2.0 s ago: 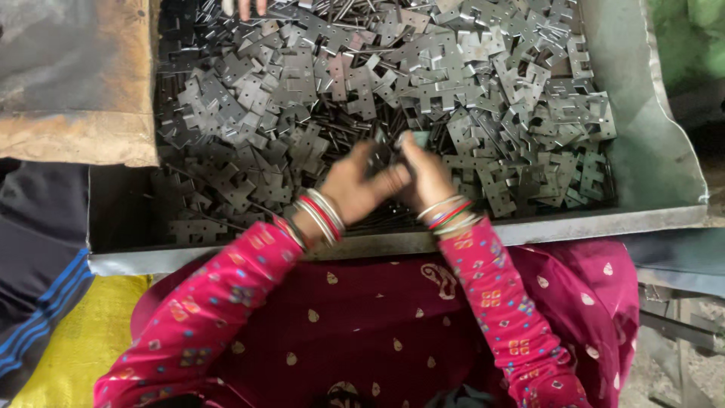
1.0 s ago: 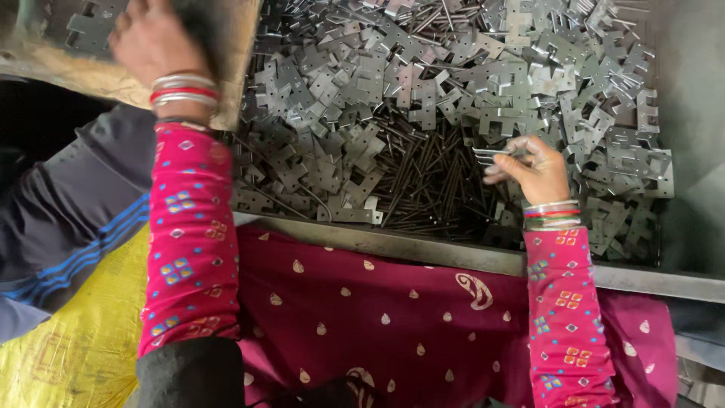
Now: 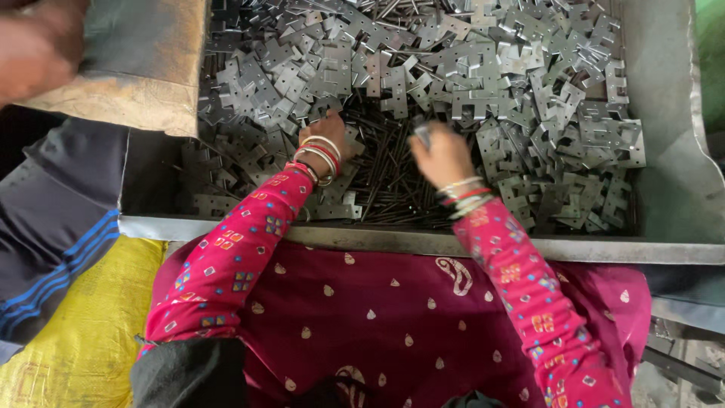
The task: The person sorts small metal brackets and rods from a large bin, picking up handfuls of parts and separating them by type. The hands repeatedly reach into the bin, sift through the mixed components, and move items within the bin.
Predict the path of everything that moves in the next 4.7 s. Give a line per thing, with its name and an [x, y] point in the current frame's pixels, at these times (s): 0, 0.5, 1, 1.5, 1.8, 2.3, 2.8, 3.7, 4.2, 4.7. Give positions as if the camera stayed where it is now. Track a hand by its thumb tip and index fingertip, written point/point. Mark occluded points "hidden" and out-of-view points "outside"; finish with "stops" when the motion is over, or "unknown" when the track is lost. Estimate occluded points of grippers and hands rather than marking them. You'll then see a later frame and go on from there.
notched metal hinge leaf: [421, 133] [490, 119] [447, 133] [323, 94] [245, 69] [111, 26] [111, 26] [111, 26] hidden hidden
notched metal hinge leaf: [325, 110] [373, 95] [418, 144] [303, 104] [228, 77] [91, 28] [91, 28] [91, 28] hidden hidden
notched metal hinge leaf: hidden hidden hidden hidden hidden [517, 120] [417, 164] [410, 133] hidden hidden
left hand: [350, 146]/[331, 124] [346, 55]/[358, 78] [418, 154]/[409, 132] [212, 32]/[211, 10] [160, 14]/outside [347, 150]/[348, 144] [354, 101]/[336, 94] [405, 163]/[395, 134] [158, 22]/[149, 13] outside
right hand: [414, 145]/[422, 139] [464, 121]/[463, 119] [441, 131]/[418, 133] [478, 144]/[501, 137] [480, 150]/[500, 142] [526, 114]/[519, 105] [412, 173]/[413, 164] [413, 132]/[406, 128] [484, 182]/[495, 166] [482, 180]/[491, 154]

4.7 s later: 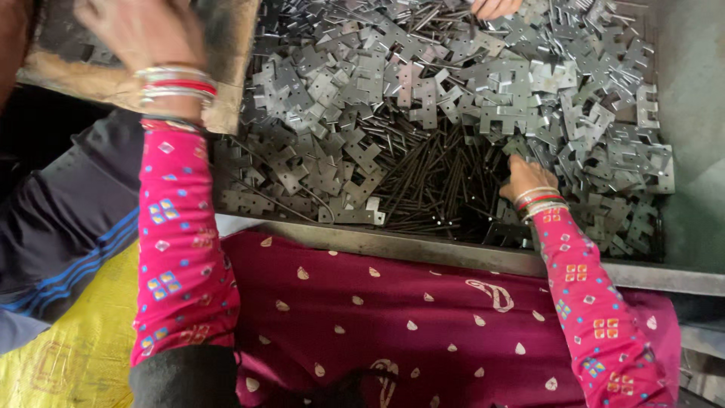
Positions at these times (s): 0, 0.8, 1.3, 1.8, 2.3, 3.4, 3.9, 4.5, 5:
notched metal hinge leaf: hidden [528, 148] [608, 142] [472, 132] [534, 135] [333, 19] [169, 22] hidden hidden
notched metal hinge leaf: hidden hidden [398, 139] [417, 139] [413, 122] [322, 25] [146, 27] hidden hidden
notched metal hinge leaf: hidden hidden hidden hidden hidden [552, 123] [540, 135] [448, 158] [534, 122]
left hand: outside [372, 148]/[374, 138] [398, 133]/[392, 136] [414, 141]/[410, 137] [412, 112]/[408, 118] [295, 61]/[296, 42] [335, 79]/[323, 63] [366, 175]/[362, 173] [381, 62]/[398, 101]
right hand: [503, 192]/[514, 167] [518, 152]/[523, 145] [661, 148]/[638, 137] [461, 141]/[471, 135] [553, 104]/[543, 111] [537, 122]/[547, 123] [589, 114]/[575, 117] [441, 175]/[452, 166] [509, 128]/[505, 129]

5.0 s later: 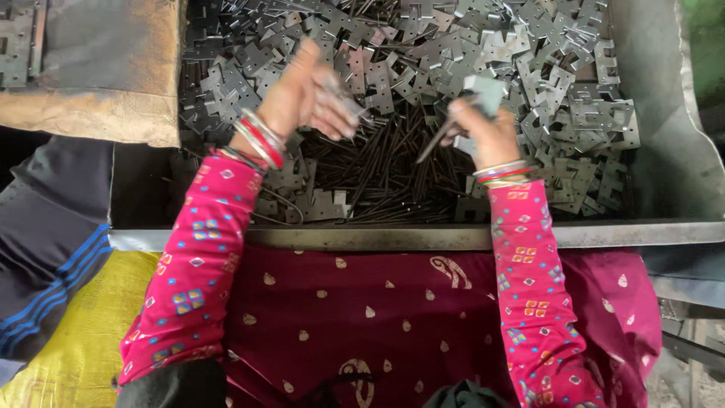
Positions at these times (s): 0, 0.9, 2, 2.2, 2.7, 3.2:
notched metal hinge leaf: [483, 100] [377, 108] [95, 44] hidden hidden hidden
notched metal hinge leaf: [342, 104] [371, 112] [77, 57] hidden hidden hidden
notched metal hinge leaf: hidden hidden [548, 129] [476, 138] [407, 192] [490, 129]
left hand: [316, 56]/[342, 94] [358, 129]/[361, 105] [340, 201]/[337, 191] [345, 204]/[342, 195] [335, 196]/[327, 187] [340, 153]/[337, 148]
right hand: [459, 108]/[456, 110] [480, 121]/[486, 97] [602, 98]/[544, 95] [516, 96]/[470, 115] [408, 205]/[402, 183] [479, 108]/[475, 112]

